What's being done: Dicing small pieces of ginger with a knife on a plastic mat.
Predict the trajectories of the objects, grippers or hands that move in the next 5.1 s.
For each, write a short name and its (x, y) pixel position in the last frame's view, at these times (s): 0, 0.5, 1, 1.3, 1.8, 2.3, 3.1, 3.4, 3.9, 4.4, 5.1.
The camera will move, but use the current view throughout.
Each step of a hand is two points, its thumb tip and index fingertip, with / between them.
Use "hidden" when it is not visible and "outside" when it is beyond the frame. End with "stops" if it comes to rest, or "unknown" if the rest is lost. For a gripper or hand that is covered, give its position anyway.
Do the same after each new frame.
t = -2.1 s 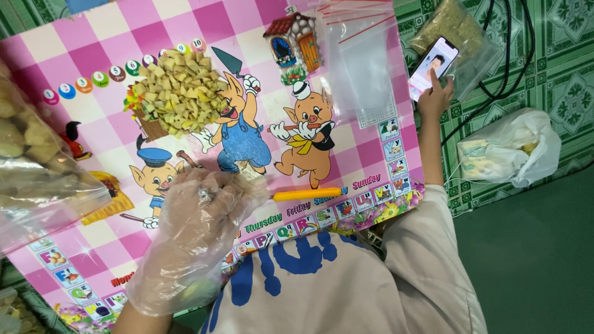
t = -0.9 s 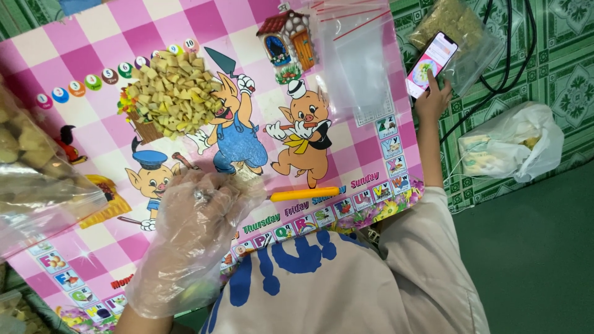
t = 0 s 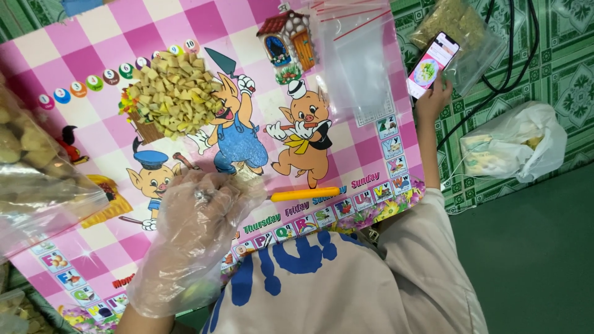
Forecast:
knife with yellow handle: (275, 197) (275, 197) (279, 194) (275, 191) (276, 196) (294, 210) (328, 194) (322, 187) (315, 193) (290, 194) (293, 182)
ginger chunk: hidden hidden hidden (184, 223) (177, 233) (166, 228) (219, 206) (217, 208) (201, 223) (201, 220) (203, 218)
half-round ginger piece: hidden hidden hidden hidden hidden hidden (151, 221) (130, 219) stops
left hand: (242, 196)/(227, 200) (246, 197)/(232, 197) (217, 242)/(195, 199) (202, 230)/(188, 192) (200, 237)/(171, 203) (115, 226)/(74, 255) (223, 223)/(216, 188) (226, 216)/(209, 192) (215, 249)/(177, 199) (228, 263)/(195, 205) (238, 264)/(194, 194)
right hand: (431, 90)/(438, 69) (492, 147)/(487, 136) (287, 193)/(285, 184) (283, 193)/(274, 184) (298, 193)/(277, 186) (317, 205)/(299, 201) (330, 202)/(346, 187) (323, 192)/(339, 186) (318, 200)/(341, 194) (293, 200)/(314, 184) (300, 187)/(308, 167)

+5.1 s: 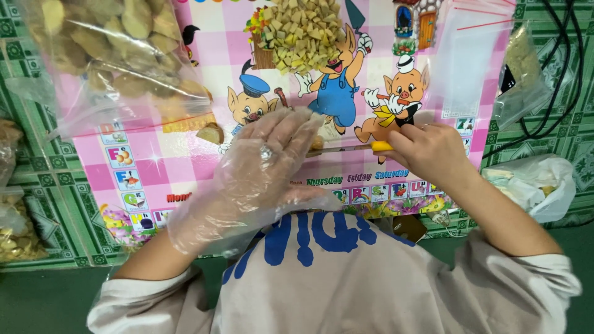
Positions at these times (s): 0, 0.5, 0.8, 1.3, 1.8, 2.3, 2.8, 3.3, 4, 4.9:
knife with yellow handle: (371, 147) (370, 147) (370, 145) (387, 152) (419, 172) (371, 178) (363, 180) (361, 180) stops
ginger chunk: (315, 143) hidden hidden hidden (341, 151) (329, 148) (328, 149) (330, 151) hidden hidden
left hand: (329, 197)/(320, 116) (362, 167)/(349, 98) (367, 171)/(352, 99) (356, 154)/(369, 114) (349, 158)/(361, 123) (320, 157)/(304, 139) (328, 172)/(324, 133) (327, 171)/(323, 133) (401, 166)/(413, 103) (390, 158)/(405, 99)
right hand: (376, 153)/(392, 136) (376, 151)/(388, 133) (378, 150)/(392, 134) (393, 162)/(411, 145) (431, 187)/(441, 189) (390, 188)/(375, 175) (371, 192)/(362, 180) (375, 193)/(361, 181) (374, 195)/(359, 185) (370, 197)/(358, 183)

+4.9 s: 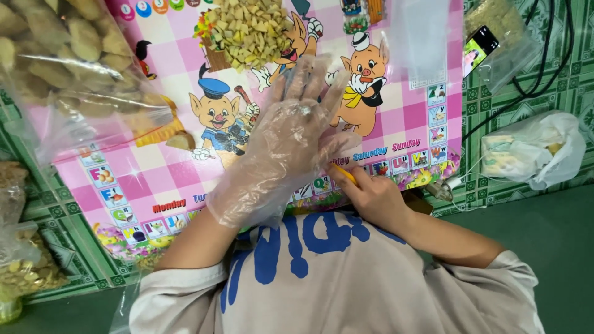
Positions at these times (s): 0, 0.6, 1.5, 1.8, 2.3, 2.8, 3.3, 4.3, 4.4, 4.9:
knife with yellow handle: (335, 168) (336, 170) (339, 143) (338, 144) (344, 146) (349, 147) (347, 146) (337, 154) (324, 156) (302, 154)
ginger chunk: hidden hidden (282, 145) (281, 143) (286, 142) (293, 147) (285, 152) (271, 155) (263, 151) (196, 144)
small ginger slice: hidden hidden hidden hidden hidden hidden hidden (298, 157) (302, 102) (302, 102)
left hand: (350, 135)/(347, 72) (353, 143)/(347, 74) (300, 141)/(285, 112) (297, 146)/(282, 136) (302, 147)/(289, 130) (310, 151)/(297, 134) (322, 169)/(304, 152) (295, 168)/(294, 155) (289, 161)/(287, 151) (227, 144)/(213, 129)
right hand: (346, 178)/(330, 166) (346, 179)/(329, 167) (359, 146)/(337, 141) (352, 152)/(353, 138) (354, 153)/(362, 146) (361, 152)/(367, 147) (357, 151)/(362, 146) (341, 164)/(345, 150) (332, 169)/(334, 156) (322, 172)/(308, 182)

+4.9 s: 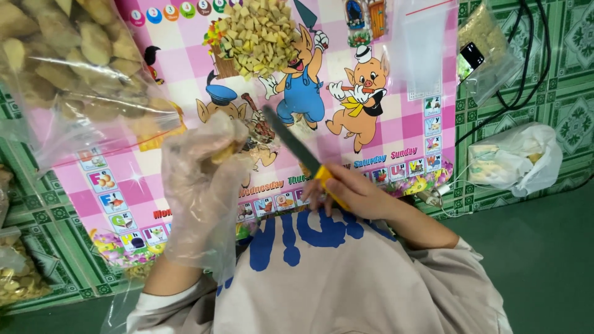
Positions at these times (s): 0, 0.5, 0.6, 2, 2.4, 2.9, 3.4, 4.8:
knife with yellow handle: (311, 162) (373, 116) (372, 116) (368, 160) (348, 160) (342, 156) (341, 158) (349, 156)
ginger chunk: (224, 153) hidden hidden (269, 153) (270, 153) (277, 153) stops
left hand: (252, 154)/(241, 140) (320, 149)/(329, 143) (323, 149)/(329, 142) (281, 171)/(265, 126) (283, 191)/(258, 128) (295, 193)/(273, 124) (290, 162)/(288, 127) (291, 168)/(279, 126)
right hand: (330, 180)/(317, 190) (382, 141)/(365, 149) (380, 143)/(362, 151) (377, 166)/(382, 158) (349, 165)/(364, 161) (354, 155)/(361, 156) (357, 155)/(359, 153) (368, 155)/(372, 152)

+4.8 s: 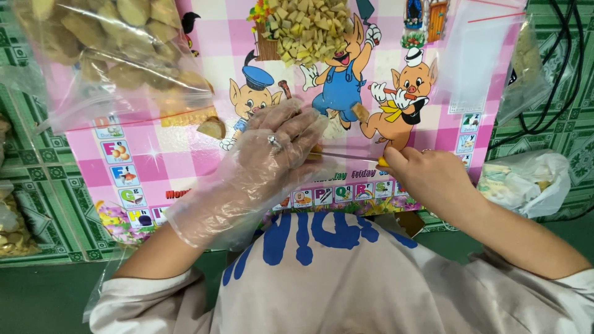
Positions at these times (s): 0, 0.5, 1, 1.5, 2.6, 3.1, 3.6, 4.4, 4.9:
knife with yellow handle: (377, 161) (375, 161) (412, 173) (386, 173) (407, 157) (377, 162) (375, 162) (371, 157) (372, 161)
left hand: (322, 168)/(322, 123) (328, 156)/(333, 137) (328, 157)/(333, 138) (318, 177)/(318, 121) (324, 159)/(308, 121) (327, 172)/(306, 117) (315, 169)/(311, 123) (314, 169)/(309, 121) (331, 157)/(325, 141)
right hand: (397, 163)/(403, 161) (380, 167)/(401, 167) (416, 181)/(439, 176) (394, 182)/(411, 178) (410, 168)/(427, 166) (381, 170)/(393, 160) (380, 168)/(395, 163) (376, 167)/(387, 150) (387, 168)/(395, 162)

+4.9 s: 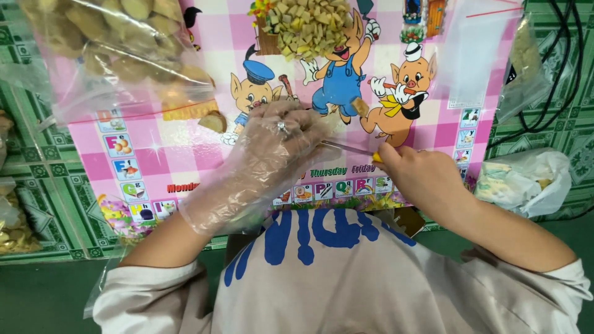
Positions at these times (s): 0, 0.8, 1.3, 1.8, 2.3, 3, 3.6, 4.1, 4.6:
knife with yellow handle: (373, 156) (375, 157) (389, 167) (373, 164) (372, 163) (368, 165) (368, 167) (373, 161) (376, 165)
left hand: (333, 149)/(327, 132) (328, 146)/(326, 120) (321, 145)/(324, 103) (324, 162)/(318, 111) (318, 160)/(314, 114) (326, 165)/(334, 112) (317, 169)/(330, 122) (325, 180)/(341, 142) (320, 176)/(335, 121)
right hand: (388, 163)/(395, 157) (377, 167)/(394, 156) (393, 176)/(415, 176) (378, 171)/(397, 169) (376, 172)/(396, 169) (370, 175)/(386, 166) (370, 176)/(387, 168) (378, 167)/(396, 161) (384, 172)/(397, 163)

